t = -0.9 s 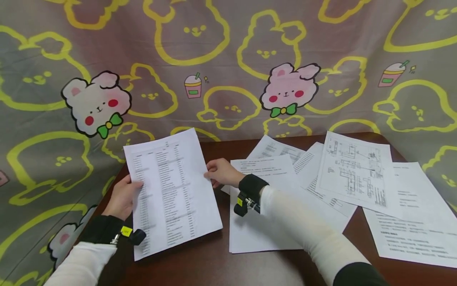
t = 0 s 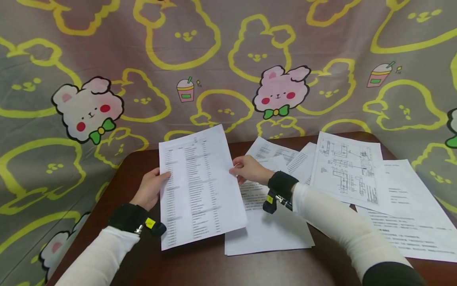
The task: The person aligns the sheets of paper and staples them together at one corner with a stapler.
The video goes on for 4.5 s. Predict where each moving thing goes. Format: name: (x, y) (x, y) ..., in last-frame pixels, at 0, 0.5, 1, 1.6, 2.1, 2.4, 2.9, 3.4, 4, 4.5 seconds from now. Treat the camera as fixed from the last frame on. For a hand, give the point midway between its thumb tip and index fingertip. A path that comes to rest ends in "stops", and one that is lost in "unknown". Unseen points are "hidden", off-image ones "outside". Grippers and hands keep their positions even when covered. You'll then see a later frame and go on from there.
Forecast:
printed table sheet: (199, 185) (218, 188) (245, 190) (260, 202) (262, 203) stops
left hand: (163, 167) (183, 171) (201, 180) (215, 188) (217, 191) (218, 191) (218, 192) (218, 191) (212, 186) (212, 184)
right hand: (220, 170) (237, 173) (260, 173) (273, 187) (277, 192) (278, 193) (278, 195) (278, 195) (276, 189) (274, 168)

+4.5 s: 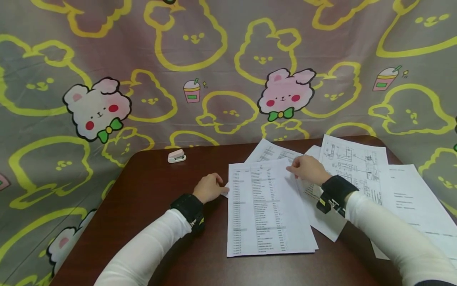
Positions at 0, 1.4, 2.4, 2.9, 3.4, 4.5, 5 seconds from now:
printed table sheet: (273, 153) (273, 153) (265, 151) (266, 148) (264, 147) (252, 139) (252, 138)
left hand: (216, 184) (217, 189) (217, 192) (217, 189) (217, 188) (217, 147) (222, 140)
right hand: (278, 170) (278, 152) (279, 156) (278, 154) (279, 149) (274, 123) (274, 119)

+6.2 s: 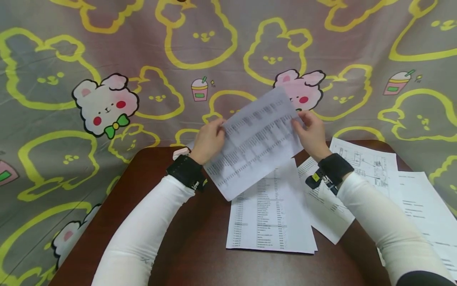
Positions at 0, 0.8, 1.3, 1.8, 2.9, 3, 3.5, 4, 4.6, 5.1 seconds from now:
printed table sheet: (253, 144) (255, 168) (263, 167) (266, 182) (267, 201) stops
left hand: (217, 127) (218, 160) (226, 170) (229, 181) (229, 202) (229, 203) (226, 207) (226, 206) (226, 203) (233, 191)
right hand: (279, 120) (281, 141) (277, 150) (279, 163) (282, 184) (282, 184) (281, 183) (281, 183) (281, 181) (287, 173)

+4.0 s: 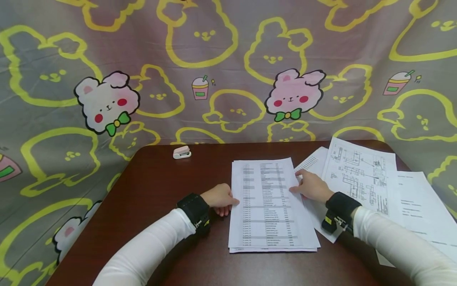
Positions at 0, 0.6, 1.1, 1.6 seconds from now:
left hand: (225, 204) (226, 201) (233, 189) (249, 176)
right hand: (280, 181) (281, 180) (287, 172) (294, 168)

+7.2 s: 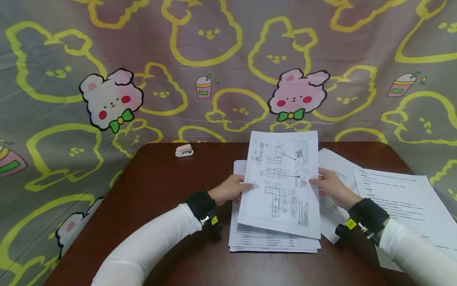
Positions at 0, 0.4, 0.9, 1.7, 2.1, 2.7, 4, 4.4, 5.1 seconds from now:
technical drawing sheet: (281, 182) (275, 186) (270, 195) (270, 201) stops
left hand: (244, 184) (237, 188) (233, 199) (229, 207) (228, 208) (226, 207) (234, 185) (243, 180) (259, 177)
right hand: (293, 173) (287, 175) (281, 180) (282, 186) (282, 186) (283, 186) (297, 173) (321, 174) (358, 185)

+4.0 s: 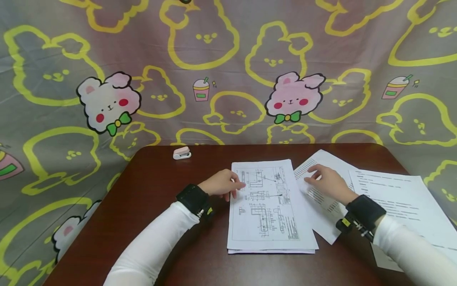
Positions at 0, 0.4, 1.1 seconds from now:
left hand: (232, 187) (241, 182) (256, 179)
right hand: (294, 175) (318, 175) (354, 185)

